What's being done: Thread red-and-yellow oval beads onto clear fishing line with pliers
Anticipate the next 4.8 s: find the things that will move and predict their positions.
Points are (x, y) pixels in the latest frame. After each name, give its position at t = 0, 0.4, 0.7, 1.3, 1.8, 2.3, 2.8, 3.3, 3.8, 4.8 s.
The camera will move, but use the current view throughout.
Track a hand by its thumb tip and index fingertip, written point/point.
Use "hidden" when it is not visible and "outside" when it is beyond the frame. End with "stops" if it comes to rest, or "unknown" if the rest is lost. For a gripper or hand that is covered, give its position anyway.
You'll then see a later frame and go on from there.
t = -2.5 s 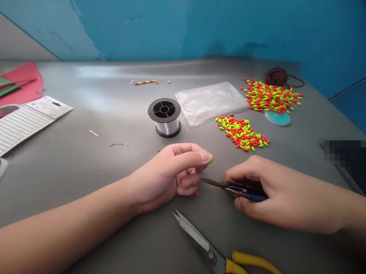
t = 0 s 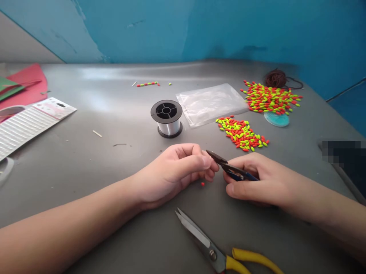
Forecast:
blue-handled pliers: (230, 168) (231, 165) (237, 155) (237, 153) (234, 160) (234, 169) (243, 189) (250, 189) (250, 189) (235, 182)
clear fishing line with needle and red end bead: (206, 167) (205, 166) (206, 162) (208, 162) (208, 165) (208, 161) (216, 184) (221, 182) (220, 177) (207, 172)
yellow oval bead: hidden hidden (202, 174) (203, 176) (204, 178) (204, 174) (217, 197) (223, 199) (223, 196) (209, 184)
left hand: (215, 160)/(197, 168) (212, 163)/(196, 170) (213, 166)/(203, 172) (214, 166)/(203, 172) (215, 157)/(207, 167) (214, 154)/(208, 165) (201, 149)/(208, 148) (214, 149)/(216, 152) (231, 132)/(225, 141) (208, 145)/(197, 156)
right hand: (224, 196)/(243, 189) (223, 195)/(241, 186) (227, 184)/(247, 178) (227, 180)/(245, 175) (224, 185)/(241, 183) (228, 188)/(245, 189) (249, 214)/(261, 204) (267, 230)/(269, 212) (262, 226)/(266, 209) (240, 200)/(252, 200)

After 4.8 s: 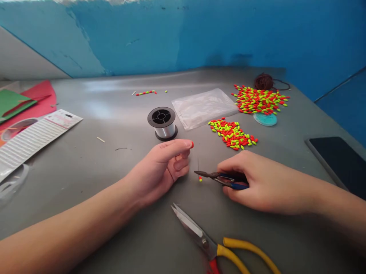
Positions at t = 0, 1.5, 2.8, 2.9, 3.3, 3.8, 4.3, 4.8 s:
blue-handled pliers: (223, 178) (220, 177) (219, 174) (219, 174) (221, 172) (227, 170) (225, 168) (224, 164)
clear fishing line with needle and red end bead: (198, 170) (198, 167) (198, 165) (198, 165) (197, 163) (192, 158) (197, 163) (204, 166)
yellow oval bead: (201, 180) (199, 176) (199, 172) (198, 172) (198, 169) (191, 166) (192, 170) (199, 176)
red oval bead: (192, 145) (195, 151) (196, 153) (196, 153) (197, 154) (193, 151) (198, 159) (205, 157)
left hand: (195, 145)/(186, 155) (197, 148)/(195, 158) (199, 151)/(194, 161) (200, 151)/(194, 161) (203, 155)/(196, 163) (197, 148)/(189, 163) (204, 157)/(196, 166) (190, 155)/(199, 164)
right hand: (228, 193)/(238, 193) (225, 189)/(234, 189) (222, 190)/(232, 190) (222, 190)/(232, 190) (221, 187)/(229, 188) (218, 181)/(227, 182) (216, 181)/(229, 186) (217, 194)/(233, 191)

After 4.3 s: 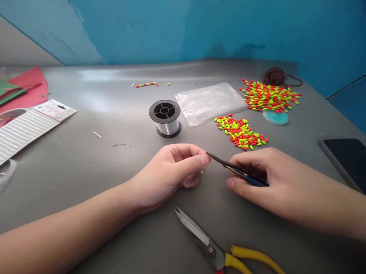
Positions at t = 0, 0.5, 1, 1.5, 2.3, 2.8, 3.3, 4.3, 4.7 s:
blue-handled pliers: (236, 170) (239, 167) (234, 167) (230, 169) (231, 162) (231, 161) (233, 154) (232, 168) (231, 165)
clear fishing line with needle and red end bead: (206, 164) (216, 168) (201, 173) (201, 172) (200, 164) (199, 163) (201, 157) (206, 154) (211, 152)
yellow oval bead: (201, 172) (209, 179) (196, 185) (199, 188) (195, 180) (195, 179) (196, 170) (197, 171) (203, 168)
red oval bead: (209, 160) (217, 158) (210, 157) hidden hidden hidden hidden hidden hidden
left hand: (217, 158)/(205, 167) (204, 156)/(212, 167) (203, 150)/(213, 167) (206, 153)/(218, 171) (205, 154)/(204, 169) (206, 154)/(203, 167) (206, 153)/(202, 171) (209, 154)/(206, 168) (210, 151)/(213, 166)
right hand: (226, 184)/(241, 190) (233, 203)/(250, 199) (221, 184)/(239, 192) (224, 186)/(238, 194) (219, 186)/(229, 189) (223, 185)/(234, 189) (220, 179)/(228, 180) (222, 184)/(238, 190) (221, 184)/(232, 189)

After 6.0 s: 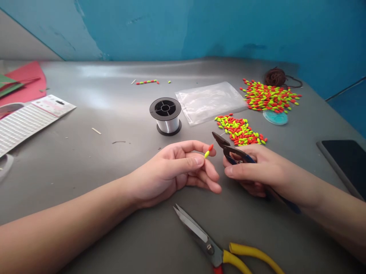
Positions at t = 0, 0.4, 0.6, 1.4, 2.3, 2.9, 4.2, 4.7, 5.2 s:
blue-handled pliers: (233, 153) (235, 149) (235, 149) (235, 149) (232, 155) (236, 147) (229, 162) (231, 154) (234, 149)
yellow oval bead: (207, 154) (209, 150) (210, 150) (210, 149) hidden hidden (204, 183) (202, 173) (202, 168)
red oval bead: (211, 148) (214, 143) (214, 143) (214, 143) (209, 150) (215, 140) hidden hidden hidden
left hand: (205, 158)/(212, 156) (207, 162)/(218, 159) (208, 164)/(218, 160) (207, 165)/(209, 153) (211, 152)/(207, 168) (210, 156)/(203, 167) (212, 151)/(211, 163) (210, 152)/(207, 165) (211, 153)/(207, 166)
right hand: (221, 176)/(237, 175) (221, 166)/(234, 171) (220, 165)/(235, 170) (220, 166)/(238, 170) (220, 178)/(237, 177) (223, 170)/(239, 170) (220, 183)/(238, 182) (221, 177)/(236, 174) (222, 173)/(235, 170)

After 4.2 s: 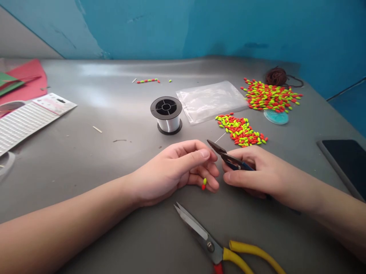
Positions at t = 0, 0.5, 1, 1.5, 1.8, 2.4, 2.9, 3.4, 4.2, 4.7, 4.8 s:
blue-handled pliers: (230, 161) (233, 152) (235, 147) (235, 147) (235, 152) (244, 187) (245, 186) (240, 192) (231, 185) stops
clear fishing line with needle and red end bead: (210, 152) (211, 149) (212, 147) (213, 148) (211, 154) (219, 181) (218, 177) (216, 183) (206, 183) stops
yellow oval bead: (205, 181) (203, 171) (203, 166) (204, 165) (204, 169) (209, 196) (212, 198) (210, 201) (205, 198) stops
red oval bead: hidden hidden hidden hidden (207, 163) (206, 195) (209, 196) (206, 197) (202, 192) stops
yellow oval bead: hidden hidden hidden hidden hidden hidden hidden hidden (213, 152) (217, 160) (217, 160)
left hand: (213, 150)/(212, 162) (212, 150)/(209, 164) (212, 151)/(208, 164) (212, 152)/(209, 165) (204, 151)/(211, 154) (212, 149)/(221, 153) (217, 124)/(216, 133) (220, 136)/(217, 142) (215, 152)/(209, 159) (222, 159)/(213, 164) (223, 158)/(213, 164)
right hand: (221, 181)/(239, 180) (222, 175)/(237, 173) (223, 171)/(236, 169) (224, 170)/(237, 169) (223, 177)/(238, 172) (247, 223)/(261, 201) (251, 229)/(263, 201) (248, 220)/(264, 203) (241, 201)/(251, 197) stops

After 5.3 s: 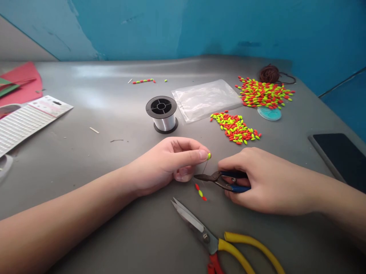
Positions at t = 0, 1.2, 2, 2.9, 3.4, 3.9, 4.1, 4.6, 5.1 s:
blue-handled pliers: (223, 179) (223, 179) (223, 179) (224, 175) (227, 171) (233, 170) (232, 160) (227, 160) (223, 157)
clear fishing line with needle and red end bead: (201, 178) (201, 177) (201, 177) (200, 176) (201, 173) (194, 163) (196, 166) (199, 166) (201, 158)
yellow oval bead: (201, 193) (200, 192) (200, 193) (201, 191) (202, 188) (195, 178) (196, 182) (195, 181) (194, 179)
red oval bead: (197, 186) (198, 186) (198, 186) (197, 186) (198, 185) (192, 177) (191, 179) (191, 178) hidden
yellow oval bead: (209, 155) (210, 155) (210, 155) (209, 156) (208, 158) (197, 144) (202, 153) (206, 155) hidden
left hand: (214, 154)/(206, 159) (215, 154)/(207, 159) (214, 154)/(207, 160) (215, 156)/(205, 163) (215, 155)/(204, 164) (204, 145)/(192, 153) (208, 151)/(196, 158) (212, 151)/(202, 160) (213, 148)/(194, 161)
right hand: (234, 192)/(244, 187) (235, 191)/(244, 187) (235, 191)/(245, 188) (235, 189)/(246, 182) (230, 187)/(241, 179) (226, 190)/(238, 187) (220, 181)/(231, 177) (219, 181)/(239, 178) (221, 190)/(231, 176)

